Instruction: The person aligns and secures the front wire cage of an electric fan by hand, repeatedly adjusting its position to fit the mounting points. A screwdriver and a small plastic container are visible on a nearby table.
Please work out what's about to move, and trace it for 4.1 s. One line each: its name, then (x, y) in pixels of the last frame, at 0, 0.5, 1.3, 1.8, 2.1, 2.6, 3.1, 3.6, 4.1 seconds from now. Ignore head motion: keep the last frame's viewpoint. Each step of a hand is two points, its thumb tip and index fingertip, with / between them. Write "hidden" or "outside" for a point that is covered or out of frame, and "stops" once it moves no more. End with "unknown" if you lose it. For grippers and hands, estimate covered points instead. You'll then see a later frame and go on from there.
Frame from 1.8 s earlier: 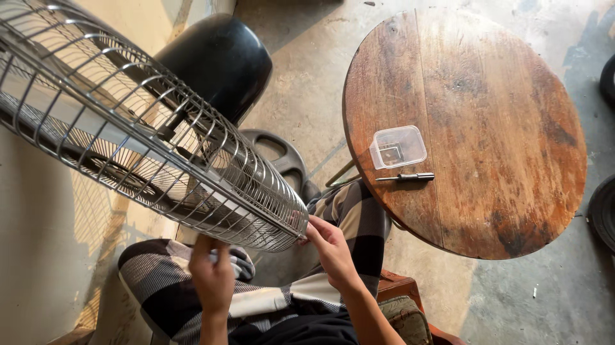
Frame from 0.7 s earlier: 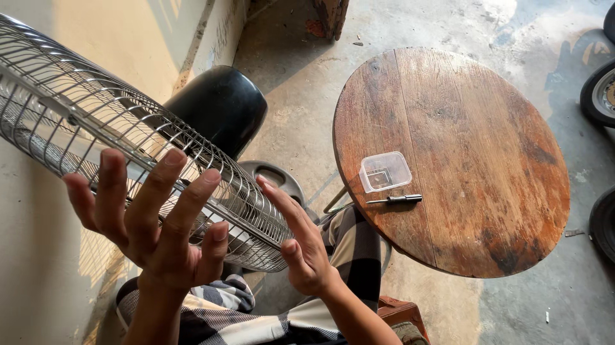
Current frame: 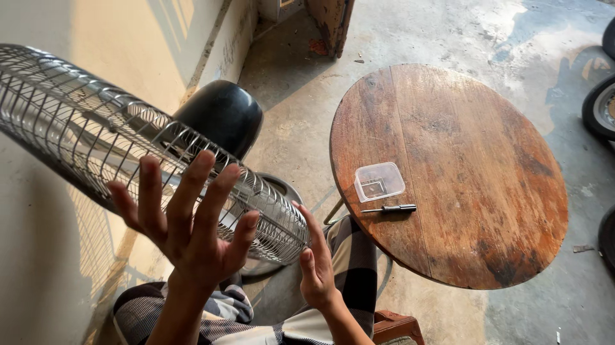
electric pedestal fan with wire cage: (178, 158) (188, 166) (205, 174) (191, 185) (175, 187) (167, 190) (165, 188) (162, 178) (170, 172)
left hand: (253, 213)/(232, 174) (264, 251)/(238, 230) (247, 239)/(266, 227) (243, 244)/(255, 236) (240, 250)/(257, 239) (227, 251)/(242, 245) (221, 269)/(233, 261) (168, 275)/(162, 257) (190, 229)/(133, 189)
right hand: (306, 250)/(303, 208) (328, 244)/(322, 208) (321, 234)/(303, 223) (307, 237)/(291, 223) (304, 239)/(288, 223) (292, 241)/(275, 228) (281, 249)/(274, 228) (278, 254)/(269, 217) (240, 210)/(221, 153)

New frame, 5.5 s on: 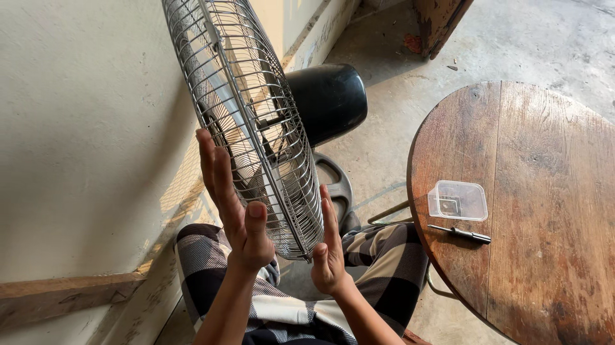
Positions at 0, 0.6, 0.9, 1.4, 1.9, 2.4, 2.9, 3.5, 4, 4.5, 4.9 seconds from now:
electric pedestal fan with wire cage: (259, 129) (252, 126) (249, 130) (256, 137) (260, 136) (256, 143) (248, 131) (249, 128) (247, 131) (252, 128) (252, 126)
left hand: (256, 206)/(222, 154) (256, 195)/(228, 155) (252, 194)/(226, 156) (249, 201)/(229, 162) (251, 206)/(229, 161) (260, 202)/(241, 160) (257, 195)/(240, 147) (250, 193)/(231, 143) (253, 199)/(227, 148) (261, 232)/(225, 184) (261, 230)/(228, 188)
right hand: (320, 244)/(326, 197) (297, 158)/(278, 101) (290, 174)/(277, 122) (309, 219)/(307, 170) (318, 245)/(325, 199) (300, 189)/(307, 121) (294, 173)/(295, 109) (290, 176)/(290, 112) (297, 203)/(302, 138) (309, 219)/(312, 157) (308, 220)/(313, 164)

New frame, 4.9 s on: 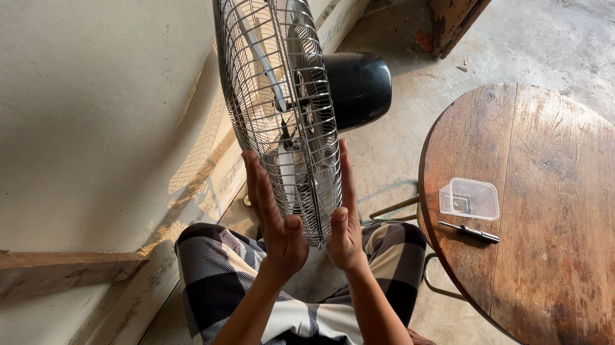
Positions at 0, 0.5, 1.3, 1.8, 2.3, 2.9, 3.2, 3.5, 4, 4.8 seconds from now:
electric pedestal fan with wire cage: (290, 110) (288, 109) (282, 112) (280, 112) (288, 109) (279, 114) (279, 112) (275, 111) (277, 108) (278, 102)
left hand: (290, 217)/(261, 171) (291, 211)/(258, 165) (263, 224)/(251, 191) (267, 215)/(275, 199) (271, 214)/(285, 196) (281, 226)/(294, 211) (280, 238)/(275, 213) (273, 243)/(254, 200) (243, 242)/(219, 168) (272, 148)/(247, 104)
right hand: (339, 210)/(345, 155) (338, 217)/(345, 164) (337, 210)/(334, 181) (320, 224)/(314, 208) (320, 234)/(311, 217) (318, 237)/(309, 221) (324, 227)/(316, 211) (328, 223)/(321, 198) (341, 221)/(341, 159) (315, 166)/(327, 109)

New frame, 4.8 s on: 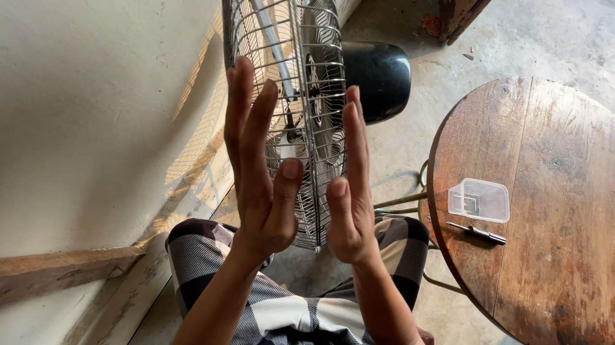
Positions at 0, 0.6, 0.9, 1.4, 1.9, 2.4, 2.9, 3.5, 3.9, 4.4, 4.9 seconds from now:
electric pedestal fan with wire cage: (298, 103) (307, 103) (322, 106) (330, 105) (335, 117) (342, 114) (356, 108) (363, 109) (362, 119) (370, 124) (384, 124)
left hand: (292, 157)/(265, 107) (302, 164)/(283, 108) (319, 192)/(311, 119) (333, 185)/(325, 112) (338, 110)/outside (375, 140)/(322, 2) (394, 134)/(350, 15) (301, 96)/outside (280, 133)/(236, 43) (293, 157)/(244, 82) (289, 165)/(279, 110)
right hand: (339, 179)/(353, 113) (340, 219)/(362, 159) (322, 232)/(387, 186) (358, 233)/(407, 189) (409, 228)/(438, 191) (469, 223)/(475, 195) (460, 153)/(485, 117) (516, 131)/(532, 95) (534, 134)/(546, 88) (521, 131)/(554, 80) (474, 142)/(509, 117)

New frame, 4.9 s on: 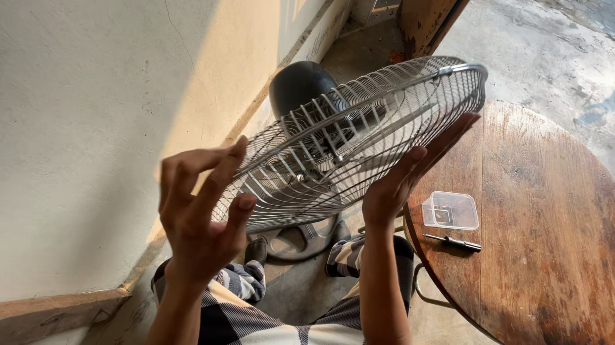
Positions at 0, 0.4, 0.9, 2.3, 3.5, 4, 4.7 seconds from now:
electric pedestal fan with wire cage: (341, 149) (347, 149) (357, 146) (369, 142) (367, 145) (360, 131) (363, 132)
left hand: (256, 194)/(243, 147) (234, 225)/(267, 168) (270, 240)/(295, 190) (334, 252)/(334, 193) (301, 249)/(299, 203) (288, 236)/(286, 202) (287, 230)/(290, 209)
right hand: (421, 157)/(451, 132) (406, 167)/(432, 140) (406, 185)/(432, 146) (386, 230)/(414, 182) (349, 245)/(374, 211) (336, 237)/(358, 209) (328, 240)/(333, 224)

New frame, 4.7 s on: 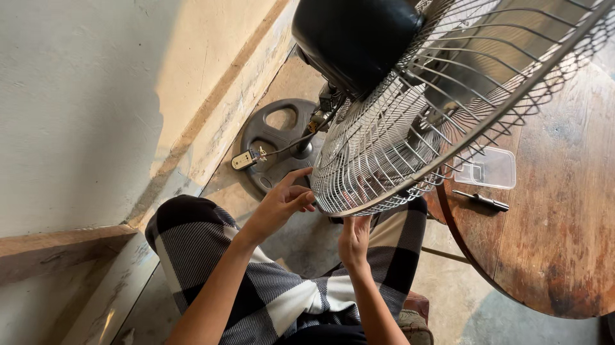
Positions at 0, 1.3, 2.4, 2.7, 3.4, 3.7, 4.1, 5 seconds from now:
electric pedestal fan with wire cage: (413, 86) (410, 89) (416, 85) (428, 82) (443, 86) (440, 92) (424, 97) (400, 95)
left hand: (312, 195)/(312, 170) (314, 204)/(315, 165) (326, 211)/(304, 156) (360, 232)/(322, 158) (360, 237)/(329, 158) (354, 243)/(322, 161) (345, 247)/(309, 161) (314, 224)/(273, 148)
right hand: (352, 209)/(356, 191) (354, 212)/(346, 202) (355, 208)/(380, 187) (418, 198)/(469, 174) (458, 200)/(521, 139) (433, 211)/(492, 152) (381, 210)/(430, 172) (320, 205)/(358, 191)

